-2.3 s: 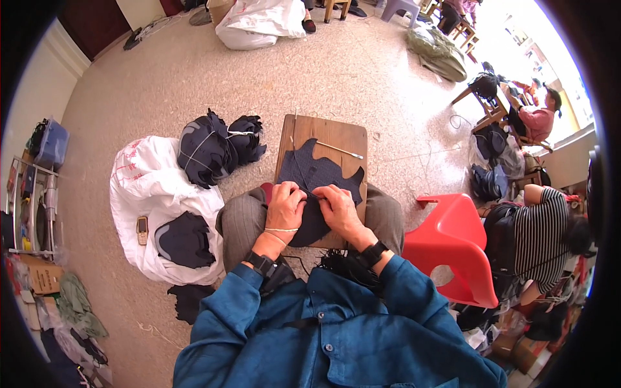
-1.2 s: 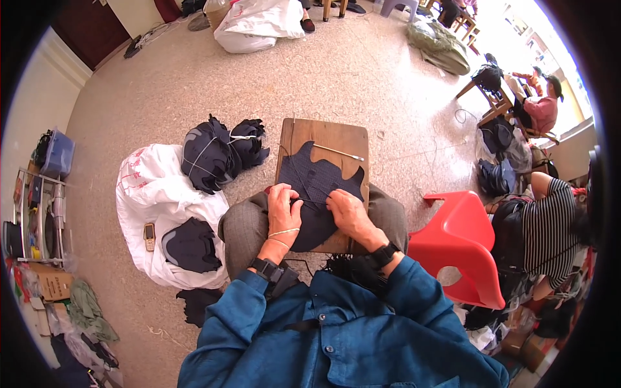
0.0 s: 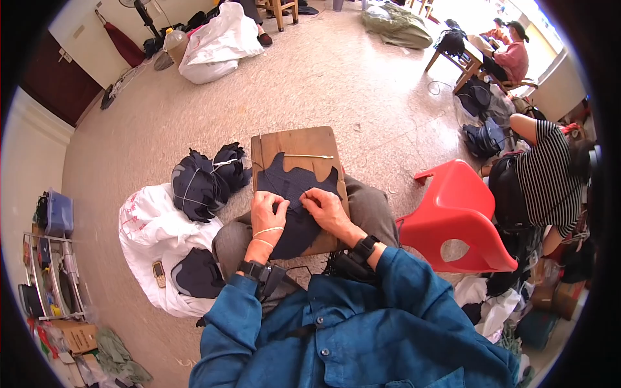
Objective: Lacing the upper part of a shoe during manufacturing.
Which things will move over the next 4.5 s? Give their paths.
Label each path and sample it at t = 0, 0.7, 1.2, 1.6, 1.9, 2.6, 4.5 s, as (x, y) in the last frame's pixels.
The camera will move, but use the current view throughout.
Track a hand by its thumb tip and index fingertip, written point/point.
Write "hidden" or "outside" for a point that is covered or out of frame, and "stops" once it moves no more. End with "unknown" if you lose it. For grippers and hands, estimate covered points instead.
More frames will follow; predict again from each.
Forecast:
navy fabric shoe upper: (294, 204) (291, 198) (291, 202) (295, 192) (297, 185) (294, 188) (294, 200)
left hand: (286, 204)/(281, 203) (278, 195)/(279, 199) (281, 202)/(280, 200) (287, 208)/(291, 203) (289, 207)/(291, 203) (276, 204)/(278, 201) (284, 192)/(282, 190)
right hand: (304, 198)/(305, 199) (293, 207)/(297, 205) (301, 206)/(299, 198) (295, 214)/(294, 212) (295, 202)/(293, 194) (286, 207)/(289, 201) (306, 204)/(303, 196)

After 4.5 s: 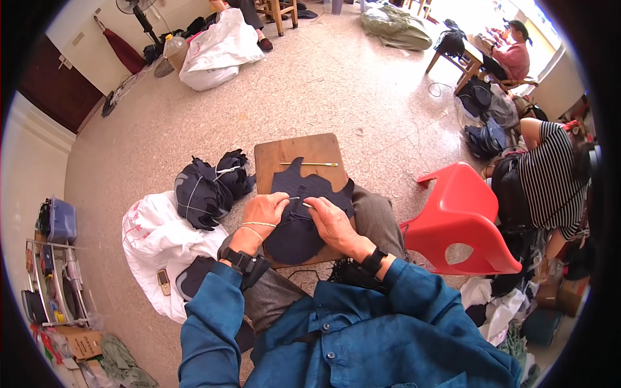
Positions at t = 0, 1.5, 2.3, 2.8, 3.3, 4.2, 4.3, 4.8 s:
navy fabric shoe upper: (299, 209) (297, 211) (305, 214) stops
black shoelace: (298, 211) (296, 212) (305, 221) (312, 229) (318, 229) (314, 225) stops
left hand: (288, 200)/(286, 198) (283, 205)/(281, 204) (287, 211)/(285, 210) (290, 220)/(288, 220) (316, 236)/(313, 220) stops
right hand: (311, 212)/(308, 204) (309, 210)/(304, 201) (327, 210)/(329, 210) (337, 223)/(339, 223) (330, 225)/(333, 224) (324, 222)/(322, 220) (324, 222)/(323, 220) (323, 222)/(318, 217)

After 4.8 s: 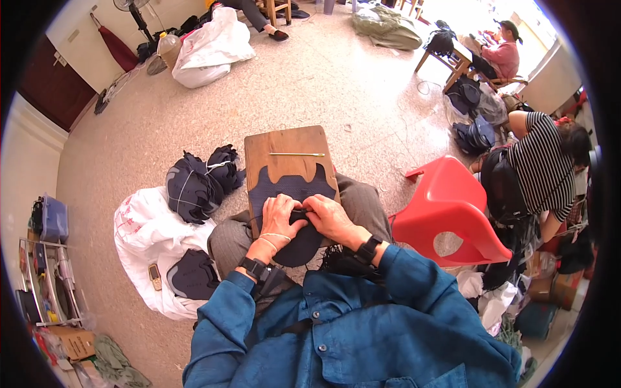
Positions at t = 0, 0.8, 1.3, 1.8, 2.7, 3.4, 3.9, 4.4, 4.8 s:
navy fabric shoe upper: (297, 206) (302, 210) (307, 212) (308, 210) (308, 210) (301, 206) (276, 202) stops
black shoelace: (300, 212) (302, 214) (305, 214) (301, 212) (303, 213) (272, 211) (273, 212) (275, 213) (270, 219)
left hand: (303, 220)/(299, 207) (290, 211)/(293, 208) (297, 212)/(296, 210) (289, 202)/(293, 203) (296, 213)/(293, 208) (197, 210)/(193, 211) (248, 210)/(244, 208) (255, 211)/(257, 201) (251, 203)/(250, 194)

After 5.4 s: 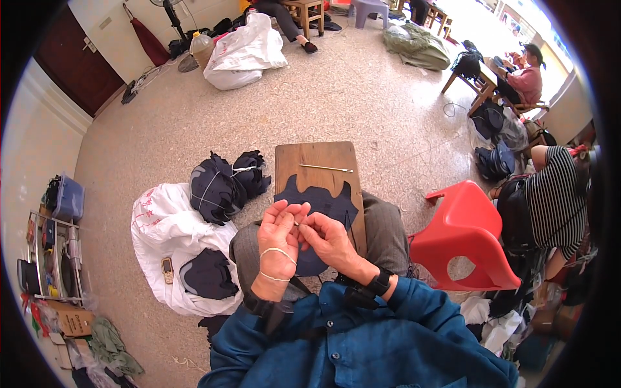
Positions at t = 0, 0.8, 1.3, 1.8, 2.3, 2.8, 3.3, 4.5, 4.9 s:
navy fabric shoe upper: (316, 208) (316, 208) (316, 208) (316, 208) (316, 208) (316, 208) (316, 208) (316, 208) (316, 222)
black shoelace: (298, 225) (301, 225) (301, 228) (301, 227) (301, 228) (302, 229) (308, 231) (314, 233) (314, 230)
left hand: (286, 212)/(285, 202) (291, 231)/(293, 213) (294, 234)/(295, 229) (294, 234)/(295, 230) (296, 237)/(297, 233) (295, 238)/(297, 233) (301, 251)/(301, 247) (307, 245)/(303, 233) (292, 225)/(290, 220)
right hand: (302, 227)/(301, 230) (308, 227)/(308, 226) (308, 230)/(308, 228) (309, 230)/(310, 228) (307, 235)/(309, 233) (310, 237)/(311, 236) (316, 250)/(317, 247) (325, 243)/(320, 238) (335, 223)/(333, 222)

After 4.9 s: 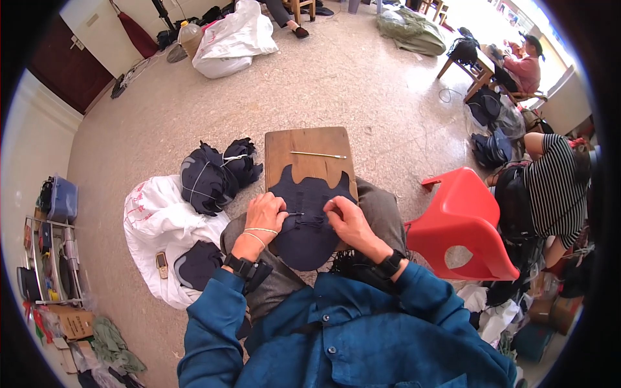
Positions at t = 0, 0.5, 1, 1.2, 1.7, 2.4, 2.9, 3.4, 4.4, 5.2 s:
navy fabric shoe upper: (307, 214) (307, 215) (308, 216) (306, 218) (308, 219) (314, 218) (318, 217) (318, 209) (314, 214) (314, 214)
black shoelace: (307, 219) (305, 218) (302, 216) (300, 215) (305, 215) (321, 214) (329, 213) (344, 204) (316, 214) (314, 217)
left hand: (284, 214)/(282, 209) (292, 215)/(291, 216) (293, 215)/(290, 215) (293, 216)/(291, 214) (298, 216)/(296, 216) (293, 215)/(294, 212) (304, 219)/(294, 216) (331, 220)/(330, 212) (262, 193)/(267, 193) (282, 207)/(284, 203)
right hand: (328, 212)/(327, 211) (316, 212)/(313, 207) (310, 213)/(307, 207) (309, 214)/(306, 207) (315, 216)/(313, 213) (368, 202)/(372, 199) (388, 206)/(392, 204) (378, 205)/(381, 207) (379, 195)/(371, 190) (350, 204)/(349, 203)

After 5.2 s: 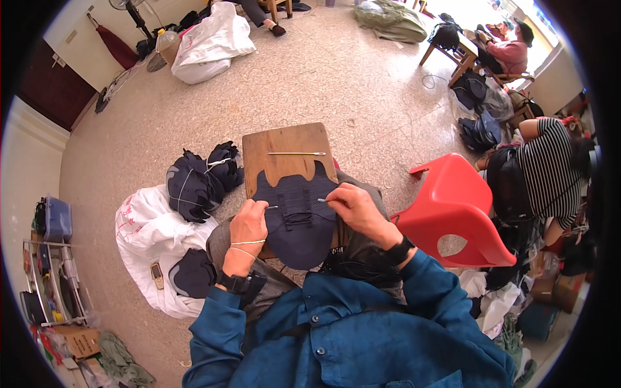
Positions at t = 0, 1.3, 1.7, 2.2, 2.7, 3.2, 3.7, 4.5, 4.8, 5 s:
black shoelace: (297, 217) (304, 215) (305, 215) (308, 215) (297, 210) (288, 214) (284, 213) (288, 212) stops
left hand: (263, 210)/(266, 206) (297, 210)/(294, 208) (298, 212)/(296, 211) (301, 217)/(300, 215) (285, 203)/(283, 201) (266, 212)/(267, 209) (270, 208)/(270, 208) (274, 208)/(272, 208) stops
right hand: (332, 201)/(331, 200) (323, 201)/(324, 202) (321, 204)/(323, 203) (315, 203)/(317, 204) (311, 202)/(307, 198) (310, 205)/(307, 201) (298, 215)/(290, 201) (309, 203)/(296, 196) (305, 205)/(295, 198) (298, 208)/(294, 200)

